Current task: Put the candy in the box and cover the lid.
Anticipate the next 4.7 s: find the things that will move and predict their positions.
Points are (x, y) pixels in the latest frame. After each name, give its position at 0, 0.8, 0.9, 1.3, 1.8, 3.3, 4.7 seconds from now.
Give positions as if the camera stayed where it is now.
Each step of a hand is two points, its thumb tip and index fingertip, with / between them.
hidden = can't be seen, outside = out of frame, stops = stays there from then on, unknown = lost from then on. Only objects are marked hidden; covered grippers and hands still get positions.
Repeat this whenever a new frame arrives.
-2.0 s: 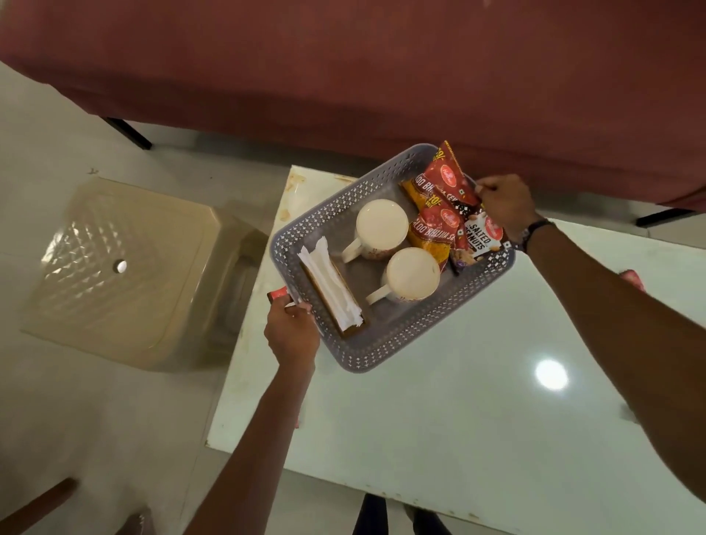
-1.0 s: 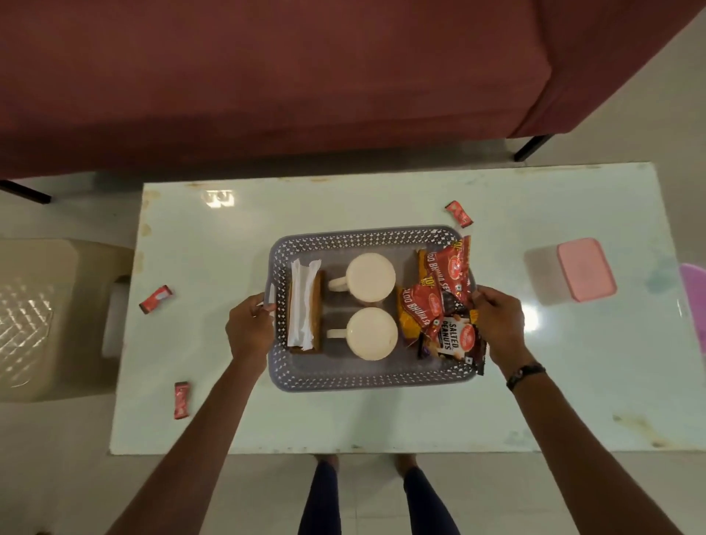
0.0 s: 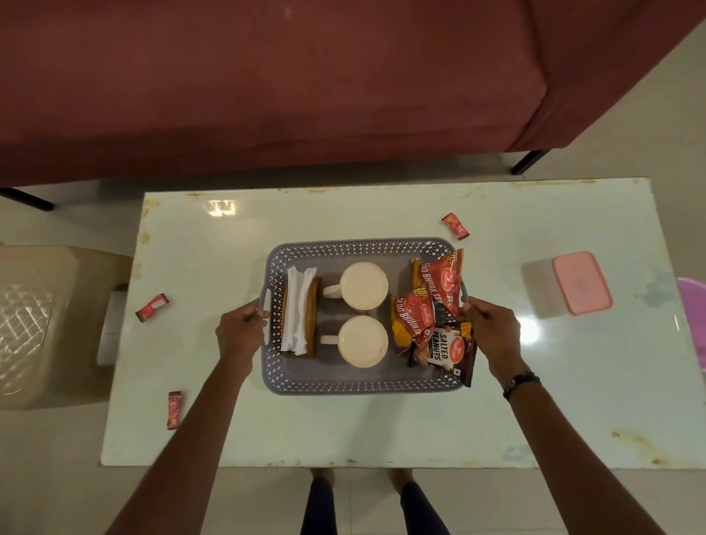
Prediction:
pink lid: (582, 282) (582, 282) (579, 274) (571, 316) (586, 326) (618, 285) (612, 284)
small clear plastic box: (575, 285) (575, 285) (571, 279) (561, 320) (551, 324) (544, 304) (544, 304)
red wrapped candy: (483, 335) (483, 335) (483, 335) (483, 335) (483, 335) (484, 334) (567, 308)
red wrapped candy: (456, 226) (456, 226) (456, 226) (456, 226) (456, 226) (456, 226) (618, 299)
left hand: (256, 312)/(261, 300) (498, 314)/(500, 295) (515, 319)/(517, 301) (537, 326)/(525, 318) (522, 309)/(547, 314) (494, 344)/(494, 324) (568, 315)/(550, 305)
right hand: (471, 305)/(462, 299) (553, 297)/(591, 263) (553, 296)/(581, 258) (546, 332)/(567, 295) (574, 349)/(578, 306) (646, 279)/(644, 269) (629, 297)/(616, 290)

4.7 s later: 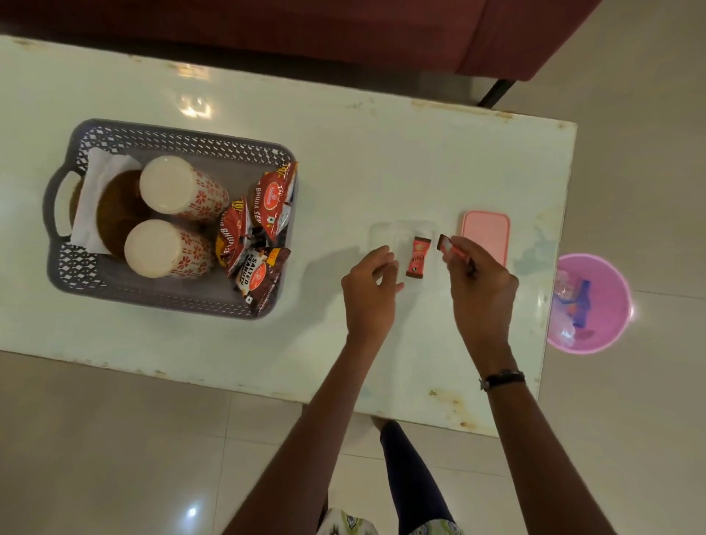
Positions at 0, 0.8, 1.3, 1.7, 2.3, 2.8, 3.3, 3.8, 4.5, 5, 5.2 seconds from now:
pink lid: (484, 238) (484, 238) (484, 238) (484, 238) (484, 238) (484, 238) (484, 238) (484, 238) (470, 229) (412, 245) (411, 245)
red wrapped candy: (455, 253) (385, 251) (385, 251) (385, 251) (385, 251) (385, 251) (385, 251) hidden hidden hidden hidden
red wrapped candy: outside outside outside outside outside outside (307, 231) (449, 252) (418, 259) hidden hidden
red wrapped candy: outside outside outside outside outside outside (256, 235) (400, 249) (401, 255) hidden hidden
left hand: (392, 260)/(385, 248) (135, 271)/(142, 261) outside outside outside outside/(10, 265) (250, 245)/(275, 263) (406, 254)/(412, 270) (384, 265)/(377, 240) (393, 254)/(389, 240) (390, 254)/(389, 242)
right hand: (456, 250)/(451, 241) (195, 222)/(191, 202) outside outside outside outside (300, 239)/(297, 233) (453, 251)/(444, 251) (466, 258)/(474, 224) (392, 265)/(421, 231) (393, 267)/(421, 234)

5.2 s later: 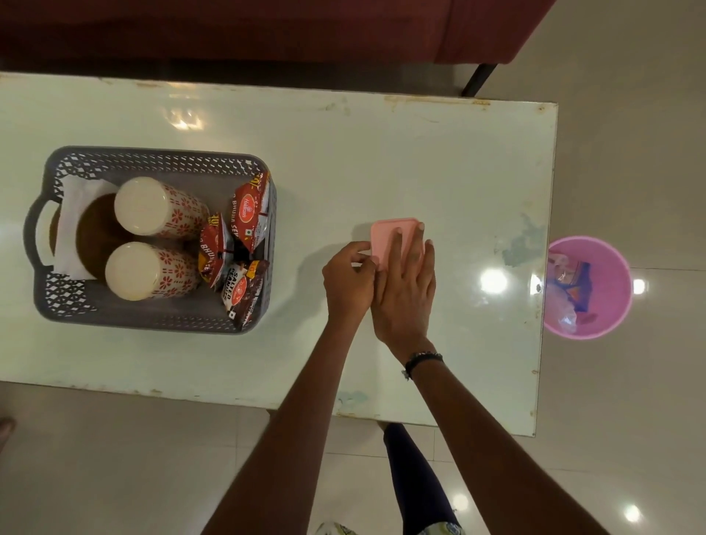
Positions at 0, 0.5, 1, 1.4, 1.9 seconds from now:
pink lid: (395, 245) (397, 246) (398, 257) (327, 243) (297, 245)
small clear plastic box: (387, 252) (389, 252) (395, 261) (329, 247) (302, 248)
left hand: (372, 257)/(371, 244) (371, 253)/(370, 241) (367, 258)/(368, 244) (333, 299)/(328, 261) (319, 304)/(294, 264)
right hand: (377, 269)/(403, 233) (376, 263)/(405, 226) (410, 273)/(425, 250) (342, 264)/(362, 224) (311, 264)/(331, 223)

